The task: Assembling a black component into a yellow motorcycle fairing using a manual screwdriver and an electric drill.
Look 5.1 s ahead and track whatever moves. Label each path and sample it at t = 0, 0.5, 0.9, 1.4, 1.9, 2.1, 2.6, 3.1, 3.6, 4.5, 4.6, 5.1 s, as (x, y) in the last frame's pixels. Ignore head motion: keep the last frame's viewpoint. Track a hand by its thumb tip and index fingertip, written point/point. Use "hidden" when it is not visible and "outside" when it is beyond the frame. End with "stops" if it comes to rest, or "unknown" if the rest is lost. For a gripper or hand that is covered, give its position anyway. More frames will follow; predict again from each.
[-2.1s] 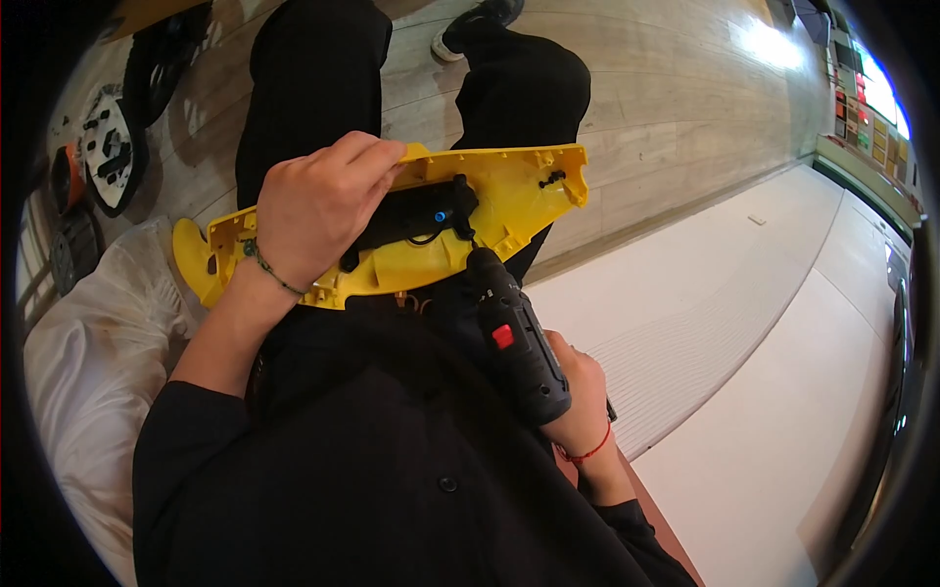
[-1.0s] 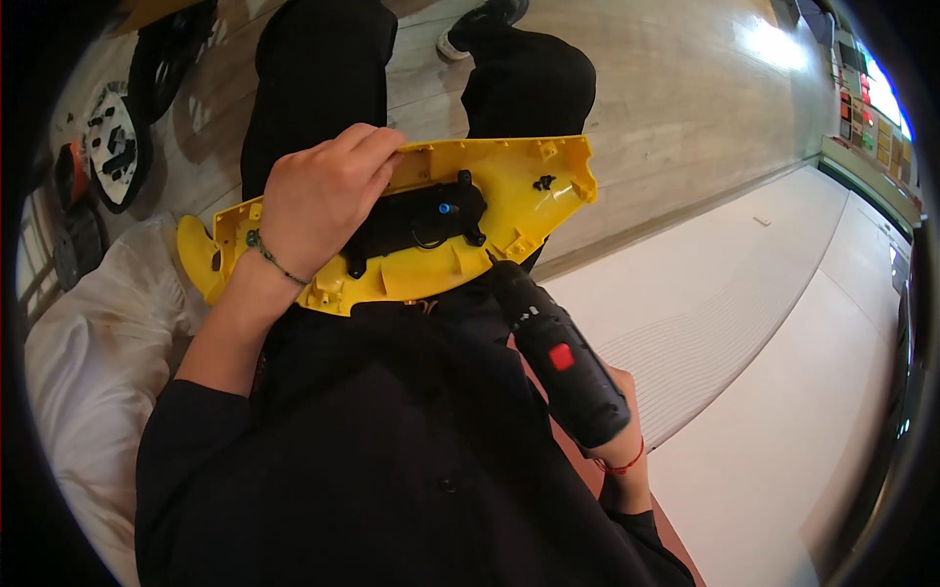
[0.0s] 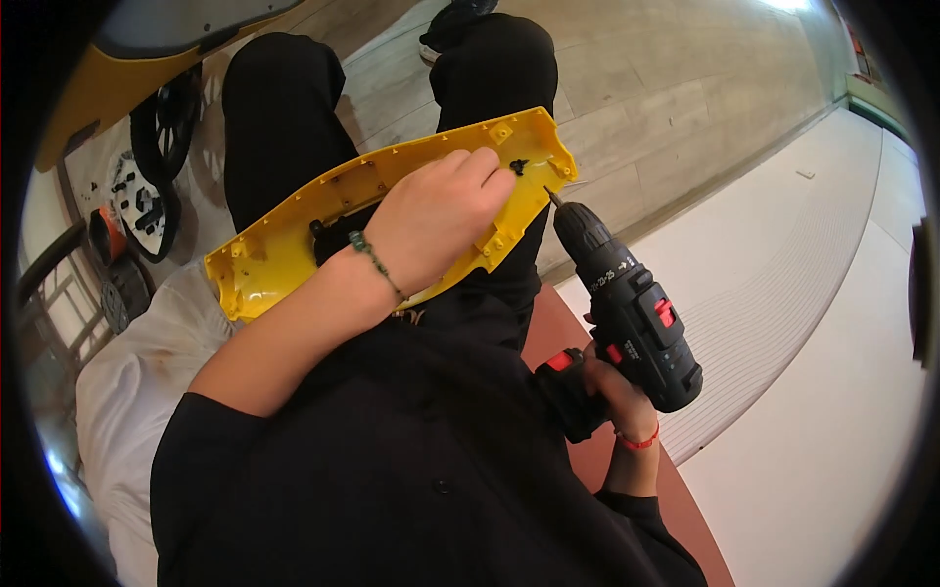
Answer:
black and red cordless drill: (634, 316) (646, 316) (540, 359) (462, 376) (464, 374) (457, 369) (434, 356) (411, 331) (412, 323) (430, 370) (436, 371) (430, 387)
yellow fairing with black component: (374, 213) (374, 213) (374, 213) (374, 213) (374, 213) (374, 213) (374, 213) (374, 213) (325, 258) (324, 270) stops
small black screw: hidden hidden (367, 295) (327, 259) (325, 259) (329, 252) (334, 238) (335, 234) hidden hidden hidden hidden
left hand: (481, 205)/(499, 186) (495, 226)/(501, 211) (362, 294)/(375, 280) (307, 257)/(328, 248) (308, 254)/(334, 250) (312, 247)/(340, 243) (319, 240)/(350, 231) (321, 248)/(352, 232) (239, 254)/(222, 238) (258, 284)/(231, 275) (258, 288)/(231, 279) (257, 295)/(227, 287)
right hand: (586, 358)/(589, 336) (598, 365)/(601, 315) (519, 400)/(522, 359) (470, 400)/(460, 348) (468, 402)/(460, 348) (462, 402)/(453, 344) (443, 399)/(440, 332) (421, 397)/(421, 312) (410, 388)/(431, 326) (429, 423)/(446, 365) (434, 423)/(452, 363) (437, 422)/(448, 362)

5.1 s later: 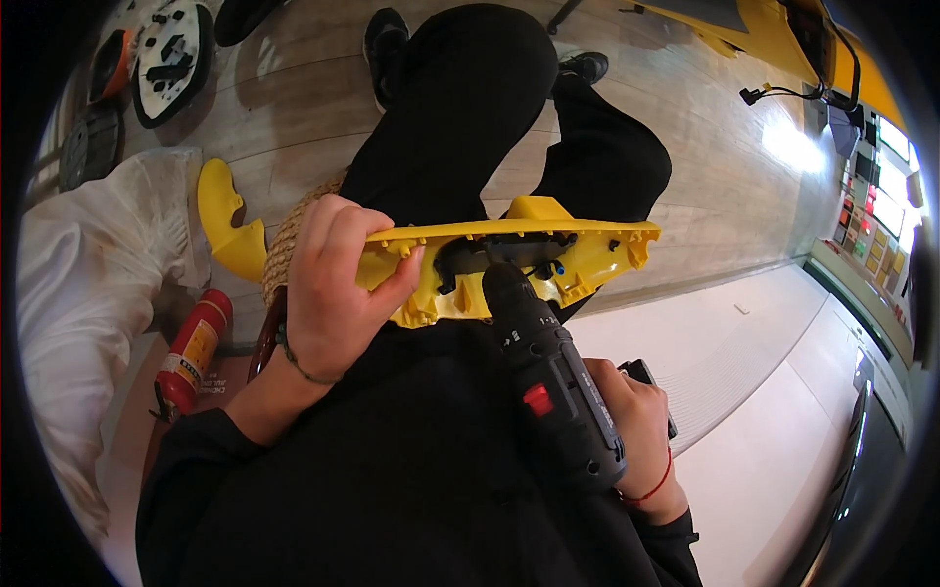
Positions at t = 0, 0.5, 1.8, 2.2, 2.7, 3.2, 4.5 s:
black and red cordless drill: (558, 386) (560, 375) (574, 355) (640, 392) (619, 400) (619, 389) (588, 399)
yellow fairing with black component: (474, 263) (475, 253) (509, 244) (512, 262) stops
left hand: (399, 248)/(383, 224) (400, 229)/(386, 207) (434, 219)/(420, 202) (422, 231)/(412, 209) (468, 245)/(484, 220) (478, 246)/(493, 215) (599, 272)/(604, 269)
right hand: (561, 414)/(579, 370) (566, 406)/(579, 349) (595, 380)/(598, 339) (640, 403)/(645, 367) (620, 409)/(619, 379) (623, 404)/(619, 372) (593, 420)/(588, 385)

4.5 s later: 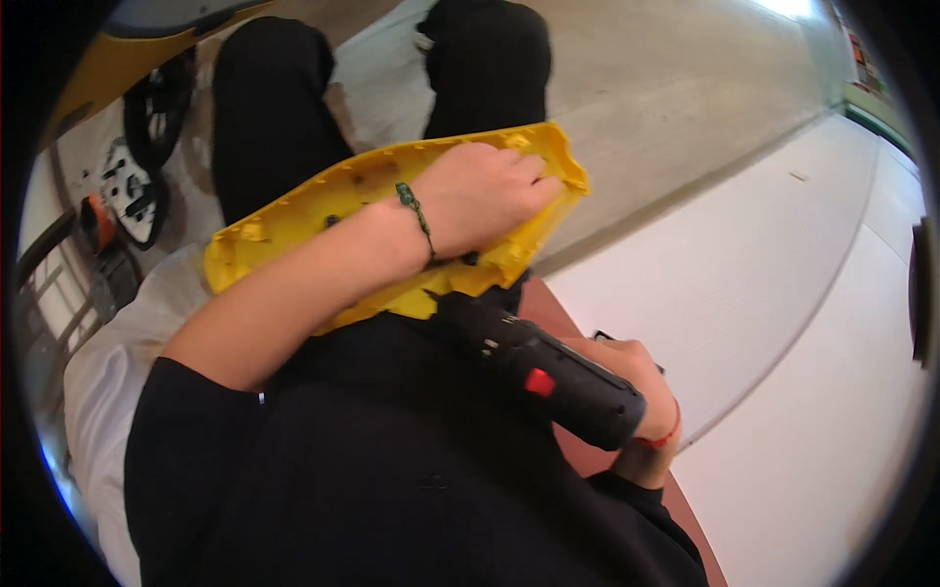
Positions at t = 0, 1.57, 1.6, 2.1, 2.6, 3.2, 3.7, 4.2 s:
black and red cordless drill: (546, 370) (473, 399) (473, 399) (472, 389) (467, 395) stops
small black screw: hidden (332, 309) (332, 309) (327, 303) (320, 301) (313, 294) (323, 289) (321, 283)
left hand: (518, 199)/(521, 193) (309, 300)/(338, 297) (309, 300)/(338, 297) (307, 298)/(327, 296) (300, 295)/(326, 293) (293, 294)/(318, 283) (300, 288)/(328, 278) (300, 283)/(307, 270)
right hand: (560, 397)/(544, 351) (497, 408)/(477, 364) (497, 408)/(477, 364) (489, 402)/(472, 358) (484, 408)/(468, 358) (479, 411)/(470, 363) stops

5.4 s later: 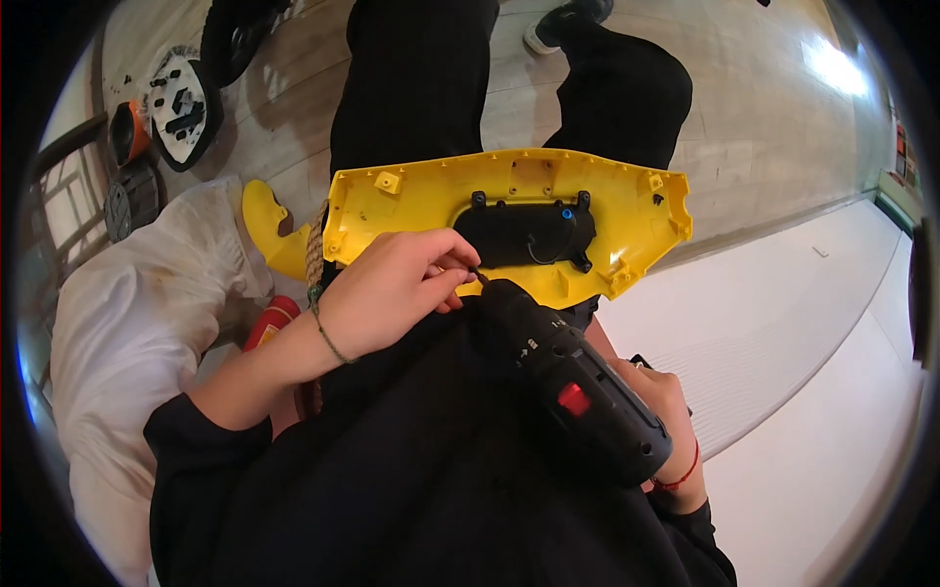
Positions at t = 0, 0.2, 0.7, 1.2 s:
black and red cordless drill: (579, 384) (569, 380) (557, 382) (531, 396)
right hand: (591, 411)/(588, 366) (580, 411)/(581, 363) (567, 413)/(575, 365) (557, 429)/(564, 377)

